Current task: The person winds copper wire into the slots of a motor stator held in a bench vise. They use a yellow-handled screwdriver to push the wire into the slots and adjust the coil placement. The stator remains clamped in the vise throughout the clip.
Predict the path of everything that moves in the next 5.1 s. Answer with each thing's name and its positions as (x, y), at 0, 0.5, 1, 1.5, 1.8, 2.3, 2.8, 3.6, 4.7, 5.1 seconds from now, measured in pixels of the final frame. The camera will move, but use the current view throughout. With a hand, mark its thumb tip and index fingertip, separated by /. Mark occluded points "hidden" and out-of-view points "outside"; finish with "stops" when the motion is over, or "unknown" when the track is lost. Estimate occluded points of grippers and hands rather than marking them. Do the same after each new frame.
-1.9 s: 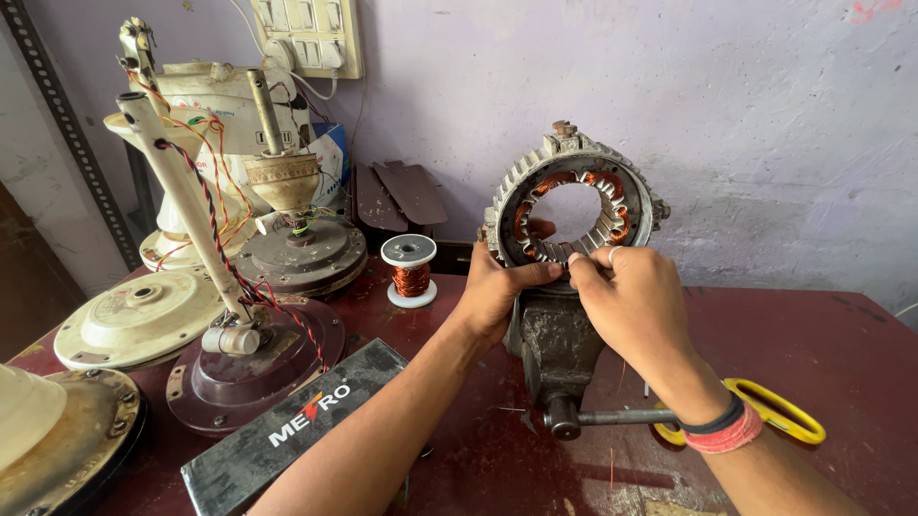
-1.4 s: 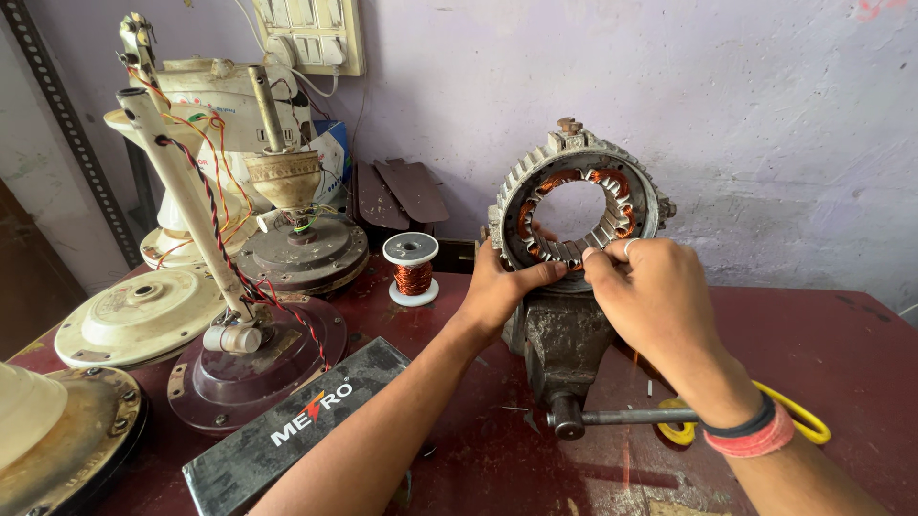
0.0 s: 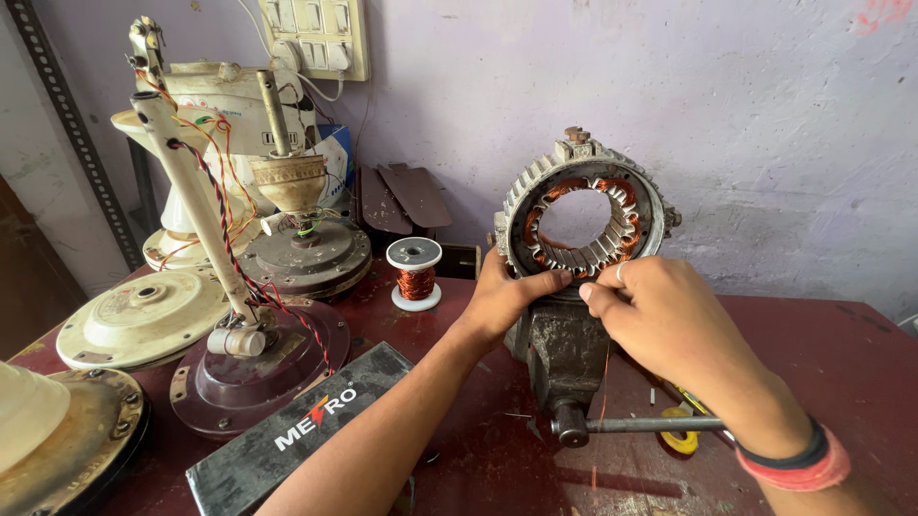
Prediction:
motor stator with copper coils: (582, 216) (580, 217) (579, 220) (582, 220) (580, 222) (581, 219) (581, 219) (578, 220) (613, 263) (605, 225)
loose strand of copper wire: (604, 380) (619, 378) (621, 376) (625, 388) (614, 382) (618, 378) (627, 386) hidden (607, 397) (607, 397)
left hand: (565, 278)/(560, 246) (564, 277)/(556, 248) (565, 281)/(561, 250) (565, 281)/(561, 249) (564, 284)/(562, 253) (568, 281)/(562, 249) (570, 280)/(558, 251) (565, 280)/(548, 239) (606, 334)/(583, 273) (589, 285)/(563, 240)
right hand: (581, 291)/(607, 312) (604, 299)/(608, 307) (603, 298)/(619, 328) (597, 321)/(629, 352) (595, 312)/(616, 347) (599, 300)/(626, 338) (602, 320)/(637, 357) (672, 193)/(680, 211) (616, 326)/(625, 265) (619, 296)/(623, 232)

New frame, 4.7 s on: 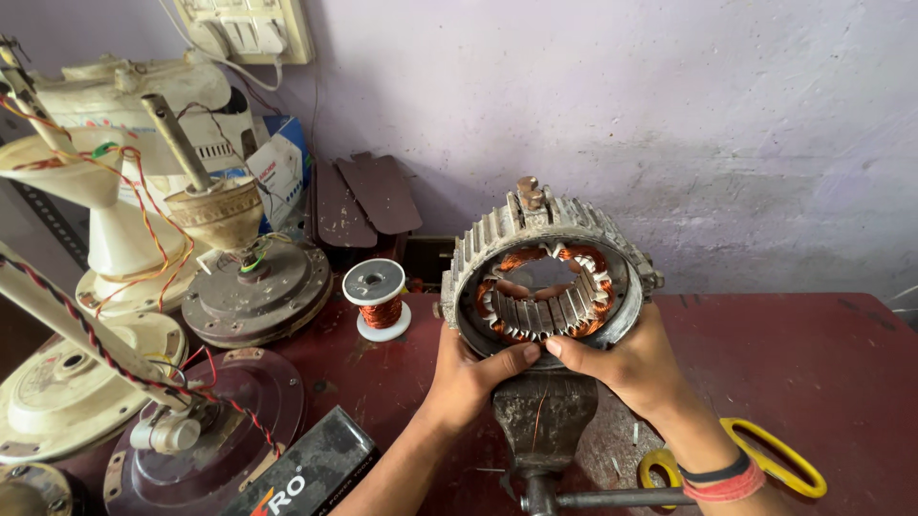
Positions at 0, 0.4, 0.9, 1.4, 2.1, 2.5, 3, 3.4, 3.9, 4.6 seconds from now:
motor stator with copper coils: (545, 280) (536, 242) (520, 242) (521, 234) (523, 231) (519, 233) stops
yellow-handled screwdriver: (637, 398) (637, 398) (637, 398) (637, 398) (637, 398) (637, 398) (659, 372) (813, 159) (675, 235) (635, 235)
left hand: (539, 351)/(518, 291) (524, 303)/(502, 259) (514, 299)/(509, 275) (516, 294)/(492, 252) (518, 291)/(497, 262) (518, 295)/(501, 266) (517, 290)/(485, 264) (519, 291)/(497, 264) (514, 291)/(503, 263) (518, 292)/(511, 267)
right hand: (552, 342)/(561, 279) (550, 313)/(558, 247) (538, 299)/(542, 247) (534, 295)/(532, 249) (533, 293)/(535, 251) (610, 258)/(597, 278) (620, 339)/(625, 346) (886, 112)/(874, 78) (637, 235)/(637, 206) (610, 222)/(621, 215)

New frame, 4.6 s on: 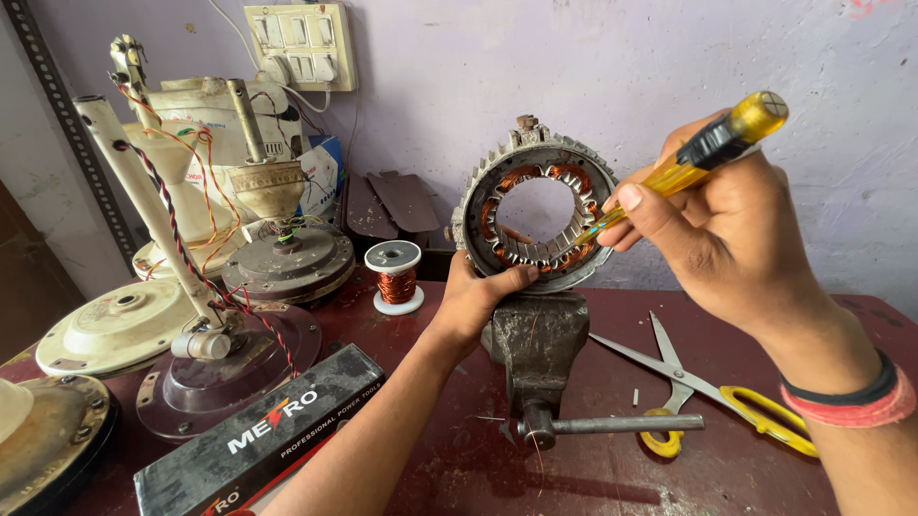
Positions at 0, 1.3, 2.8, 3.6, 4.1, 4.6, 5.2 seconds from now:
yellow-handled screwdriver: (663, 181) (577, 350) (581, 340) (663, 222) (638, 260) (617, 346) (580, 331)
left hand: (534, 273)/(529, 249) (533, 272)/(528, 250) (533, 277)/(521, 252) (530, 272)/(515, 237) stops
right hand: (636, 195)/(649, 188) (569, 316)/(573, 323) (554, 334)/(572, 336) (595, 252)/(594, 241) (580, 271)/(576, 262) (575, 304)/(580, 306) (565, 304)/(567, 294)

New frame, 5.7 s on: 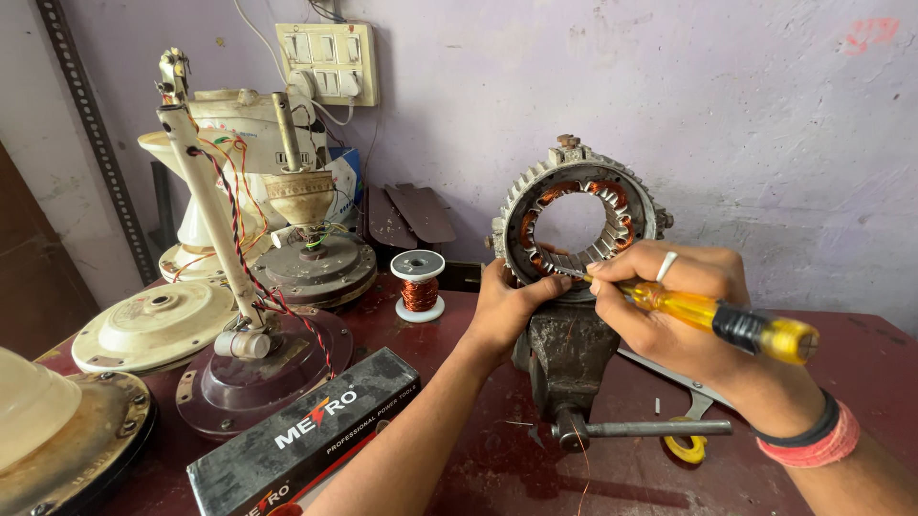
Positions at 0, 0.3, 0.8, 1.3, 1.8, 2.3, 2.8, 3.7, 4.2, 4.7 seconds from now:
yellow-handled screwdriver: (674, 304) (644, 334) (620, 353) (573, 336) (590, 325) (599, 347) (583, 322) (678, 189) (653, 200) (646, 207)
left hand: (563, 282)/(556, 264) (561, 283)/(553, 264) (557, 284)/(543, 261) (553, 280)/(543, 257) (557, 283)/(537, 256) (557, 283)/(543, 256) (553, 287)/(541, 257) (561, 283)/(549, 255) stops
right hand: (598, 282)/(605, 275) (581, 304)/(588, 298) (566, 307)/(576, 310) (539, 309)/(548, 299) (549, 296)/(555, 290) (552, 304)/(560, 303) (542, 285)/(554, 284) (606, 239)/(599, 232) (587, 243)/(585, 236) (579, 241)/(587, 239)

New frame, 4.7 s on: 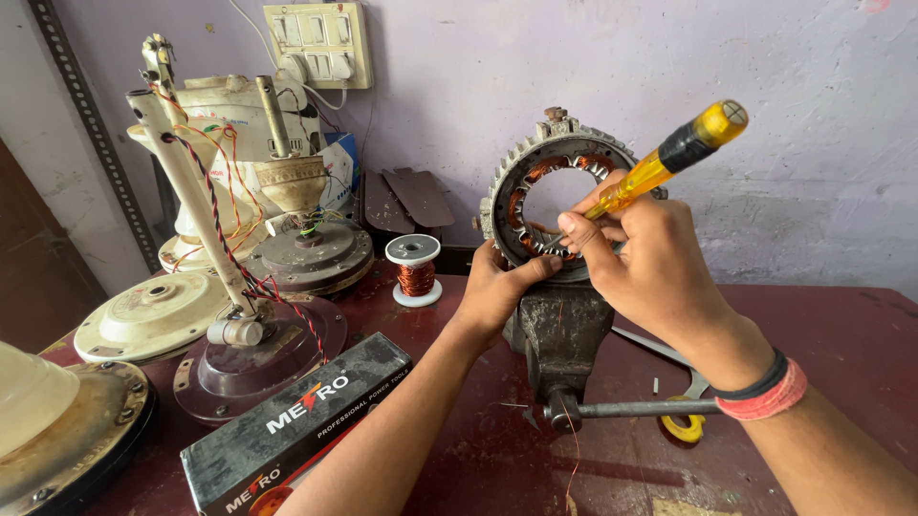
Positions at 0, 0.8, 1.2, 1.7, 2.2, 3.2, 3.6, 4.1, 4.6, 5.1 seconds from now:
yellow-handled screwdriver: (638, 182) (661, 154) (660, 155) (661, 168) (662, 232) (628, 309) (891, 181) (680, 314) (668, 348) (675, 352)
left hand: (555, 263)/(546, 242) (558, 265)/(539, 241) (559, 263)/(538, 242) (559, 265)/(546, 243) (560, 262)/(549, 241) (559, 262)/(544, 242) (554, 262)/(532, 238) (554, 262)/(523, 240) (559, 256)/(545, 226) (560, 262)/(547, 239)
right hand: (570, 220)/(578, 218) (598, 198)/(613, 198) (598, 202)/(610, 202) (599, 212)/(606, 210) (598, 234)/(608, 234) (585, 268)/(601, 273) (777, 150)/(792, 161) (659, 307)/(677, 311) (648, 321)/(664, 308) (587, 249)/(593, 221)

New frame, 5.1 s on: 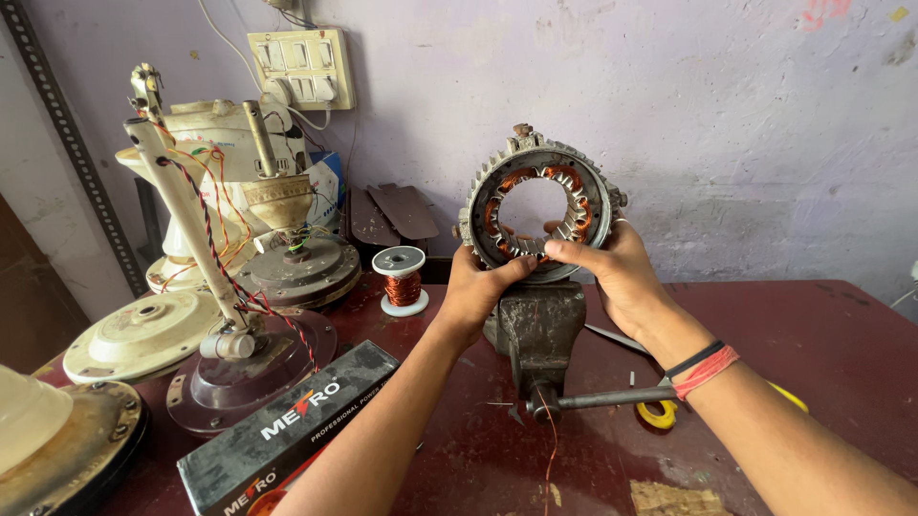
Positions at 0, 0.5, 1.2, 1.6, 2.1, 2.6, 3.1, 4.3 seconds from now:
loose strand of copper wire: (544, 401) (544, 401) (544, 401) (544, 401) (557, 390) (551, 284) (544, 250) (550, 255)
left hand: (531, 262)/(520, 241) (527, 262)/(518, 241) (532, 266)/(523, 230) (420, 182)/(412, 186) (512, 310)/(555, 270) (525, 309)/(541, 288) (521, 244)/(513, 236) (531, 253)/(532, 243)
right hand: (554, 249)/(560, 223) (548, 261)/(557, 216) (576, 242)/(594, 245) (539, 331)/(581, 346) (545, 386)/(571, 393) (556, 280)/(564, 295) (569, 253)/(571, 274) (565, 253)/(569, 270)

